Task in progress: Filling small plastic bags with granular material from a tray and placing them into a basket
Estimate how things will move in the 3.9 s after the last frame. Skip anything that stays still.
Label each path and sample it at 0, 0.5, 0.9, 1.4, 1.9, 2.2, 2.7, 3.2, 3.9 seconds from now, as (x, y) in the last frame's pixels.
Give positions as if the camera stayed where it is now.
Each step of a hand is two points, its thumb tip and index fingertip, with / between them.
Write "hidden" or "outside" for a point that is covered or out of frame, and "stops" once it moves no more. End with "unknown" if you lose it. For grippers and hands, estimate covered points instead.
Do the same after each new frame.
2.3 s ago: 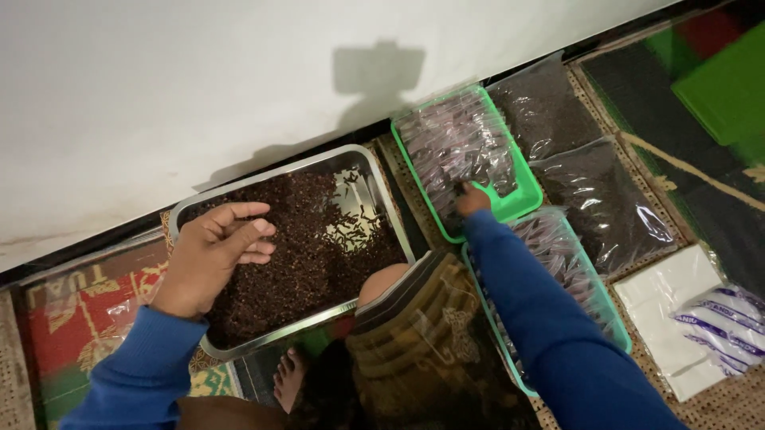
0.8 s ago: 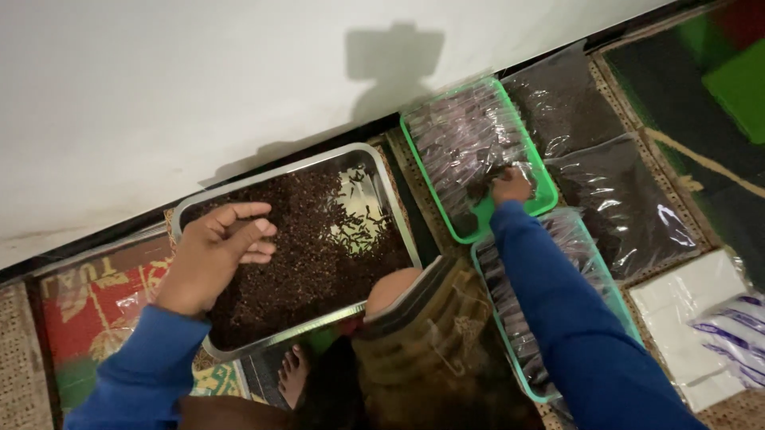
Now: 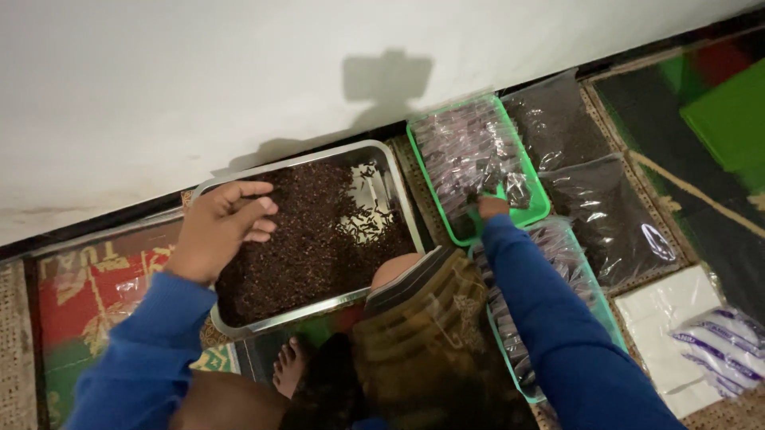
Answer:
small clear zip bag: hidden hidden hidden outside outside outside outside (91, 379) (234, 231)
small bag filled with dark granules: (469, 208) (445, 216) stops
left hand: (268, 201)/(267, 188) (213, 174)/(211, 170) (81, 257)/(94, 252) (209, 370)/(183, 368) (177, 353)/(157, 346) (195, 381)/(165, 386) (179, 429)/(186, 425) (71, 369)/(70, 355) (185, 208)/(188, 182)
right hand: (479, 200)/(478, 205) (481, 157)/(477, 158) (325, 244)/(312, 220) (371, 275)/(367, 253) (424, 253)/(411, 231) (418, 252)/(402, 226) (381, 249)/(365, 228) (276, 274)/(260, 260) (281, 219)/(284, 219)

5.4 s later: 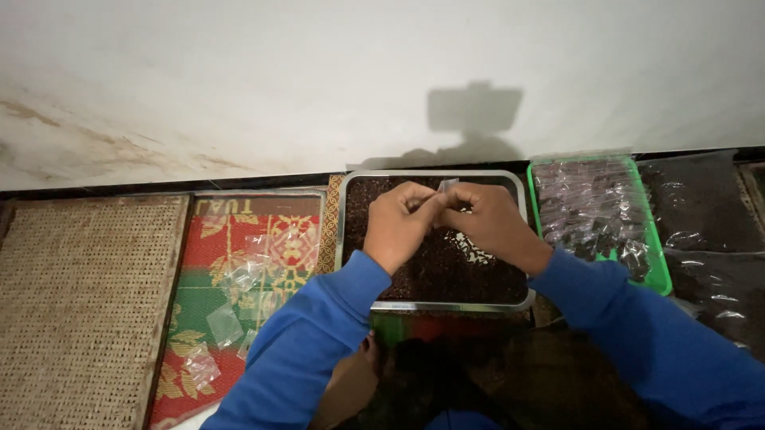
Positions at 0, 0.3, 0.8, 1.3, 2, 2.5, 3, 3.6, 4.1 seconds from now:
small clear zip bag: (446, 190) (431, 198) (428, 199) (431, 198) (432, 206) (428, 202) (432, 204) (442, 214) (446, 225)
left hand: (442, 195)/(440, 196) (424, 205)/(433, 207) (428, 211)/(432, 208) (431, 195)/(433, 202) (423, 206)/(428, 202) (414, 194)/(425, 188) (416, 193)/(428, 186) (431, 201)/(439, 195) (438, 205)/(443, 204)
right hand: (430, 205)/(435, 210) (427, 217)/(431, 222) (431, 216)/(430, 217) (434, 209)/(432, 199) (443, 197)/(445, 198) (454, 234)/(465, 207) (458, 280)/(447, 249) (463, 219)/(460, 208) (468, 208)/(444, 192)

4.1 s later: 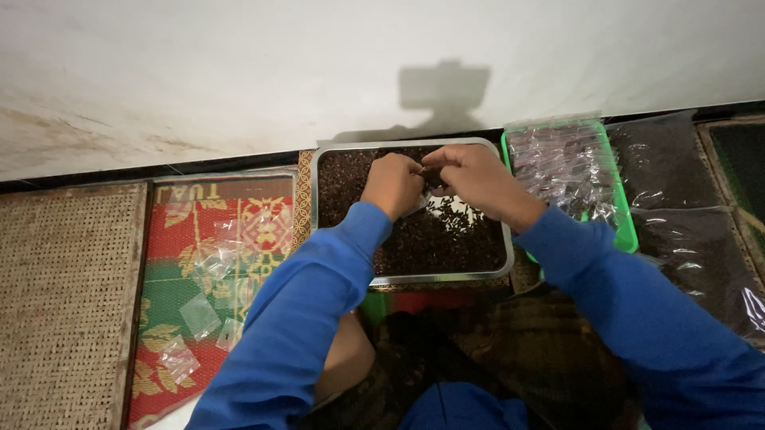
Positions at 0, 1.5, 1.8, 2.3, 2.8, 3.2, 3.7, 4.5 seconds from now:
small clear zip bag: (423, 195) (417, 186) (428, 196) (424, 193) (374, 188) (372, 191) (392, 193) (411, 196)
left hand: (414, 175)/(419, 175) (405, 171)/(411, 174) (419, 177)/(426, 179) (417, 174)/(420, 176) (354, 180)/(363, 175) (353, 181)/(358, 176) (386, 186)/(389, 179) (402, 181)/(404, 181)
right hand: (444, 176)/(419, 161) (438, 193)/(431, 185) (430, 178)/(430, 170) (438, 183)/(424, 170) (431, 231)/(429, 217) (425, 229)/(424, 225) (429, 223)/(426, 220) (431, 179)/(409, 166)

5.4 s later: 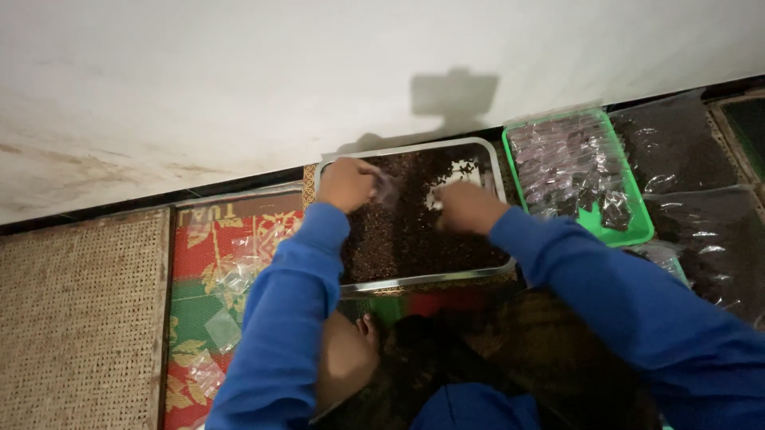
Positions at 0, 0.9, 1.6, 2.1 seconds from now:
small clear zip bag: (382, 188) (406, 195) (408, 184) (410, 165)
left hand: (371, 177)/(378, 175) (400, 182)/(400, 179) (403, 175)/(400, 163) (408, 166)/(402, 148)
right hand: (439, 217)/(437, 200) (423, 194)/(419, 181) (422, 197)/(418, 181) (427, 158)/(424, 167)

